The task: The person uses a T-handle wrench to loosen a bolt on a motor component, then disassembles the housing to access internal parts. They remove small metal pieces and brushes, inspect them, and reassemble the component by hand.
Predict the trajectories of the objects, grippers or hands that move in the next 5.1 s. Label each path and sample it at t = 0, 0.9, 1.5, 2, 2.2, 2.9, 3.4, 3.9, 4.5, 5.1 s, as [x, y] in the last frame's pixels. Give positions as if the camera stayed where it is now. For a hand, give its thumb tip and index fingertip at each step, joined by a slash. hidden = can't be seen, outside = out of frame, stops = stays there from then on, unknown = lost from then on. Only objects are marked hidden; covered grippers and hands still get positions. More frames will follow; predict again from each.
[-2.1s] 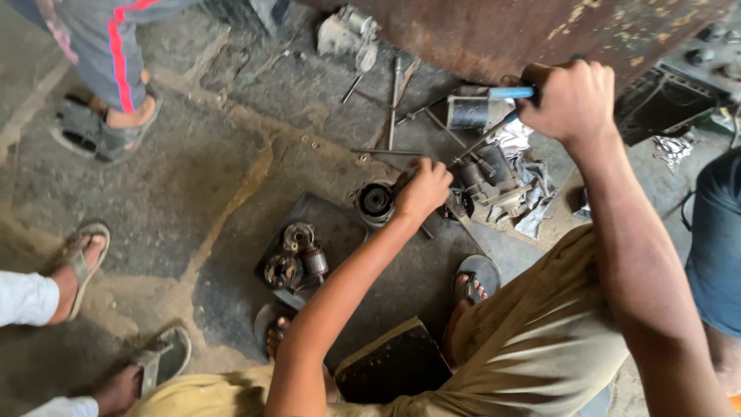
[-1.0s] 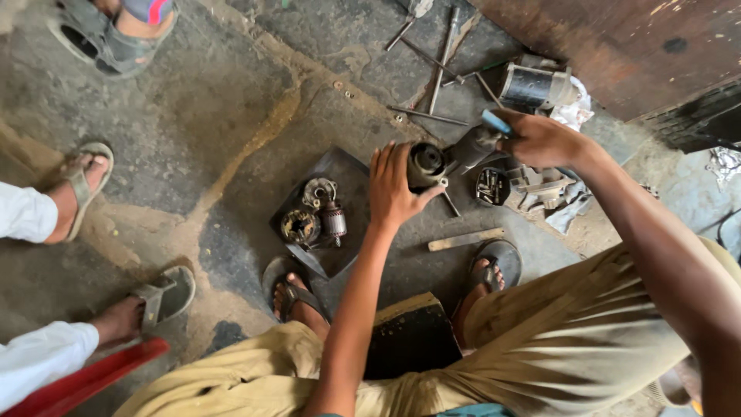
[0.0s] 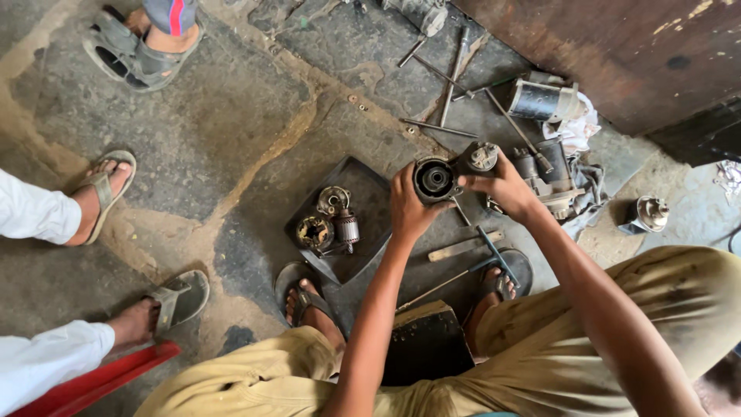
starter motor housing with solenoid: [438, 178] [433, 178] [430, 177] [435, 179] [435, 184] [449, 170] [441, 180] [442, 180] [452, 174] [433, 181]
copper-wound armature: [347, 229] [339, 224] [355, 214] [405, 160] [404, 158] [447, 185] [421, 180] [419, 181] [434, 176] [436, 170]
left hand: [457, 203]/[414, 157] [360, 217]/[334, 212] [372, 216]/[340, 209] [415, 168]/[389, 150] [416, 161]/[390, 147] [455, 190]/[433, 169] [443, 198]/[403, 169] [442, 196]/[406, 167] [451, 186]/[430, 153] [317, 208]/[282, 207]
right hand: [459, 179]/[463, 147] [446, 169]/[458, 140] [439, 168]/[455, 139] [435, 169]/[455, 135] [434, 172]/[454, 135] [444, 178]/[457, 124] [442, 185]/[448, 142] [438, 183]/[443, 139] [445, 180]/[450, 141] [463, 143]/[460, 136]

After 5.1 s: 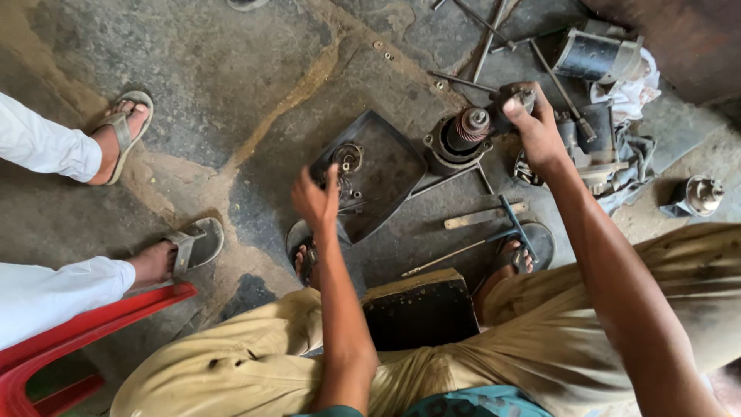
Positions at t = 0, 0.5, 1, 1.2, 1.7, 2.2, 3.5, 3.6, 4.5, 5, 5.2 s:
left hand: [340, 161]/[304, 158] [359, 182]/[298, 170] [356, 176]/[320, 176] [353, 171]/[321, 174] [348, 173]/[328, 178] [336, 176]/[324, 177] [328, 182]/[323, 169] [329, 182]/[323, 169] [338, 196]/[328, 183] [338, 190]/[329, 178] [332, 190]/[324, 175]
right hand: [504, 98]/[502, 89] [509, 92]/[508, 79] [508, 90]/[510, 76] [508, 90]/[511, 74] [510, 93]/[514, 77] [510, 94]/[512, 83] [513, 98]/[514, 86] stops

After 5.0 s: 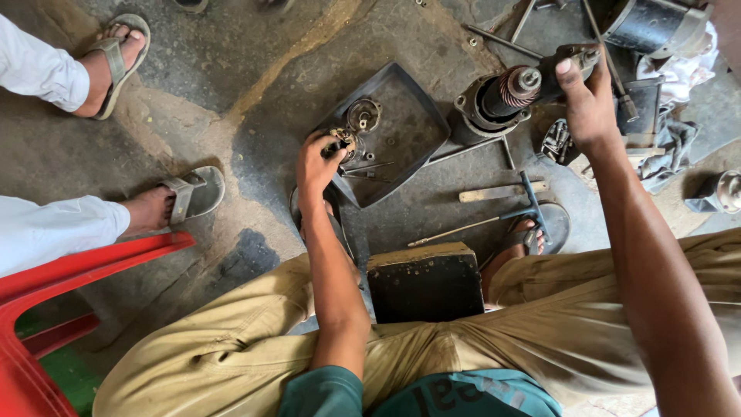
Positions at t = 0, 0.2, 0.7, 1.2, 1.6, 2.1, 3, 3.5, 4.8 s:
round brush holder assembly: [342, 144] [340, 145] [341, 145] [352, 135] [403, 127] [408, 141] stops
left hand: [347, 145]/[338, 130] [341, 143]/[333, 126] [363, 161]/[319, 112] [374, 146]/[335, 107] [423, 138]/[385, 103] [403, 156]/[408, 137] [409, 150]/[416, 137] [409, 151]/[412, 142] [400, 142]/[400, 132]
right hand: [560, 58]/[564, 43] [559, 60]/[562, 46] [562, 60]/[566, 39] [553, 63]/[556, 49] [549, 64]/[555, 49] [549, 69]/[553, 59] [549, 66]/[551, 57] [547, 64]/[551, 53] [549, 61]/[552, 47]

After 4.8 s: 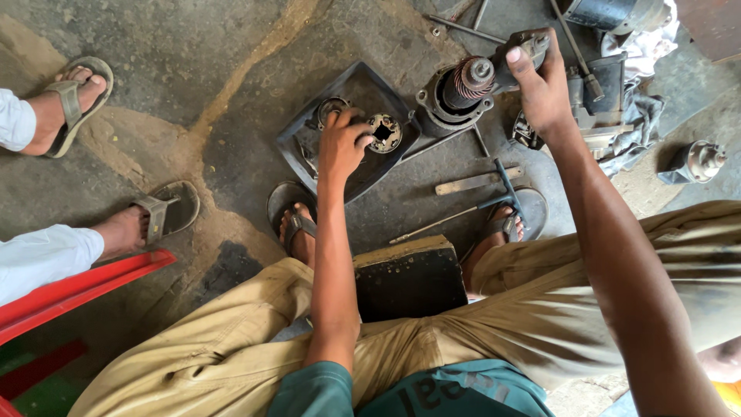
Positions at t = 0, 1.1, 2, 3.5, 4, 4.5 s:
left hand: [374, 138]/[373, 127] [380, 128]/[376, 124] [381, 130]/[379, 126] [396, 129]/[393, 123] [397, 128]/[393, 126] [387, 118]/[382, 103]

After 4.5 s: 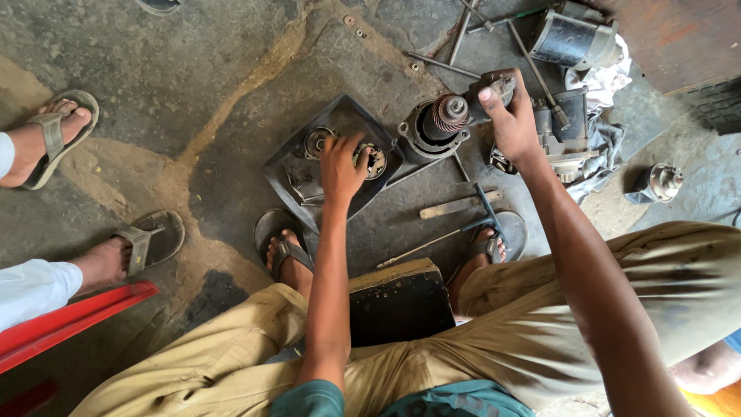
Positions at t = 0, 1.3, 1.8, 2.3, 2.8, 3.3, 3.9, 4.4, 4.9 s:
starter motor housing with solenoid: [437, 130] [436, 129] [437, 127] [446, 122] [448, 116] [436, 141] [418, 86] stops
copper-wound armature: [448, 115] [447, 116] [447, 114] [455, 105] [457, 102] [447, 127] [421, 61] [428, 57] [428, 57]
round brush holder assembly: [370, 162] [370, 160] [370, 158] [373, 146] [366, 159] [366, 159] [366, 159] [366, 159] [353, 166]
dark parts tray: [333, 163] [333, 163] [333, 163] [333, 163] [333, 163] [333, 163] [328, 169] [328, 169] [332, 182]
left hand: [370, 145]/[366, 132] [367, 154]/[369, 145] [375, 146]/[367, 147] [383, 130]/[368, 133] [413, 130]/[445, 146] [402, 141]/[433, 127] [396, 122]/[379, 121] [302, 154]/[293, 124] [275, 181]/[269, 179]
right hand: [478, 85]/[483, 74] [481, 84]/[485, 76] [480, 80]/[485, 71] [477, 68]/[483, 46] [477, 86]/[484, 52] [495, 150]/[461, 120] [457, 84]/[446, 33] [479, 107]/[477, 70] [364, 212]/[325, 183]

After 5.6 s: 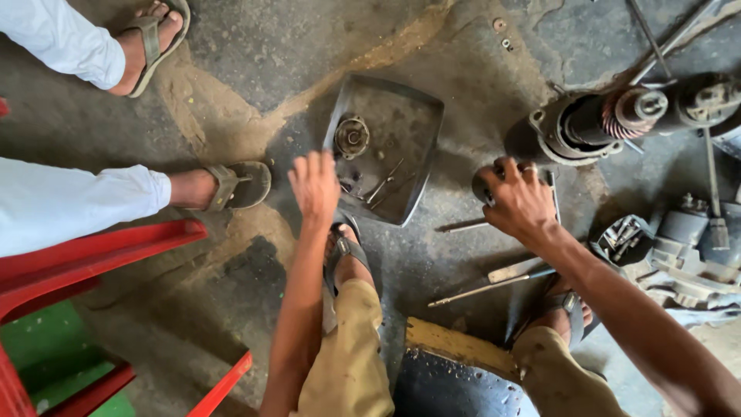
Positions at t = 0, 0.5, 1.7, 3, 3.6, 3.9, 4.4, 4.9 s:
round brush holder assembly: [493, 184] [490, 186] [505, 194] hidden hidden hidden hidden hidden
small dark metal piece: hidden hidden [391, 189] [458, 178] [462, 181] [463, 182] stops
left hand: [332, 172]/[330, 152] [370, 178]/[363, 168] [394, 184]/[388, 181] [457, 181]/[454, 169] [460, 185]/[460, 173] [459, 184]/[459, 172] [460, 186]/[457, 164] [462, 193]/[455, 178]
right hand: [488, 211]/[480, 173] [466, 213]/[471, 183] [410, 203]/[395, 193] [475, 194]/[473, 178] [475, 191]/[470, 172] [473, 194]/[470, 176] stops

